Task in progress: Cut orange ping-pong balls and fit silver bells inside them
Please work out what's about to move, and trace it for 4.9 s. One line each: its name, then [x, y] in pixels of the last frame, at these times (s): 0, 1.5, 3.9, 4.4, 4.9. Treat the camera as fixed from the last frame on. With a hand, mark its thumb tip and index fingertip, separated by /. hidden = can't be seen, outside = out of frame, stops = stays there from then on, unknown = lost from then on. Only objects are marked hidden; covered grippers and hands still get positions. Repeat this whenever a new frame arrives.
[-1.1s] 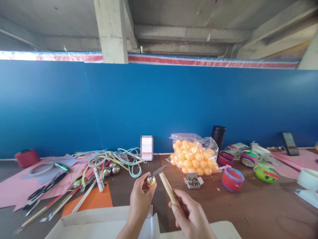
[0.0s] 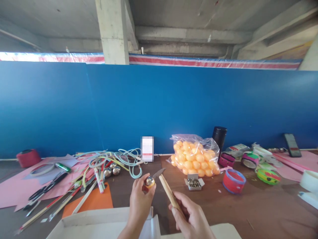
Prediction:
orange ping-pong ball with silver studs: [150, 182] [153, 182] [157, 182] stops
small wooden-handled hammer: [168, 191] [176, 204] [172, 202] stops
left hand: [154, 184]/[150, 175] [157, 184]/[151, 176] [159, 187]/[157, 175] stops
right hand: [174, 207]/[170, 194] [177, 207]/[173, 207] unknown

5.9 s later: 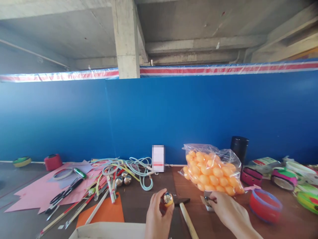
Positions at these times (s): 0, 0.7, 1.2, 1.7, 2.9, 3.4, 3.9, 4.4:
orange ping-pong ball with silver studs: [168, 199] [169, 199] [169, 200] [169, 199] [173, 202] [177, 205] stops
silver thumbtack: hidden hidden hidden [209, 196] [181, 207] stops
left hand: [169, 204]/[167, 191] [170, 204]/[167, 192] [170, 204]/[167, 192] [171, 204]/[168, 192] [179, 209]/[172, 194] [181, 213]/[175, 196] [182, 216]/[177, 197] [183, 216]/[178, 198]
right hand: [213, 199]/[214, 205] [214, 198]/[213, 203] [213, 198]/[212, 203] [212, 195]/[213, 201] [185, 206]/[185, 209] [185, 206]/[186, 211] stops

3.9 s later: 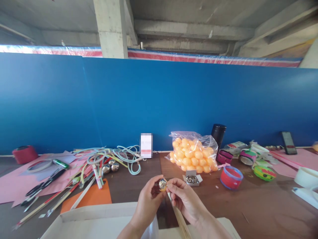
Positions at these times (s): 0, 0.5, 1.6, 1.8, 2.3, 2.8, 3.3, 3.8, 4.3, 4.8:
orange ping-pong ball with silver studs: [163, 185] [163, 184] [162, 185] [163, 185] [163, 185] [163, 185] [164, 187] [163, 185] [155, 180] [151, 179]
small wooden-handled hammer: [179, 216] [179, 216] [179, 216] [179, 216] [179, 216] [179, 216] [179, 216] [179, 216] [173, 201] [170, 184]
left hand: [166, 192]/[162, 178] [166, 192]/[163, 179] [167, 192]/[163, 179] [166, 191]/[163, 179] [167, 191]/[163, 179] [164, 193]/[163, 179] [164, 194]/[164, 180] [166, 191]/[162, 178] [159, 184]/[153, 174] [155, 181]/[149, 174]
right hand: [169, 184]/[170, 188] [169, 185]/[170, 188] [168, 184]/[170, 189] [168, 185]/[170, 188] [168, 185]/[170, 189] [168, 185]/[171, 189] [168, 185]/[171, 190] [171, 181]/[172, 187] [175, 206]/[177, 203] [171, 191]/[168, 187]

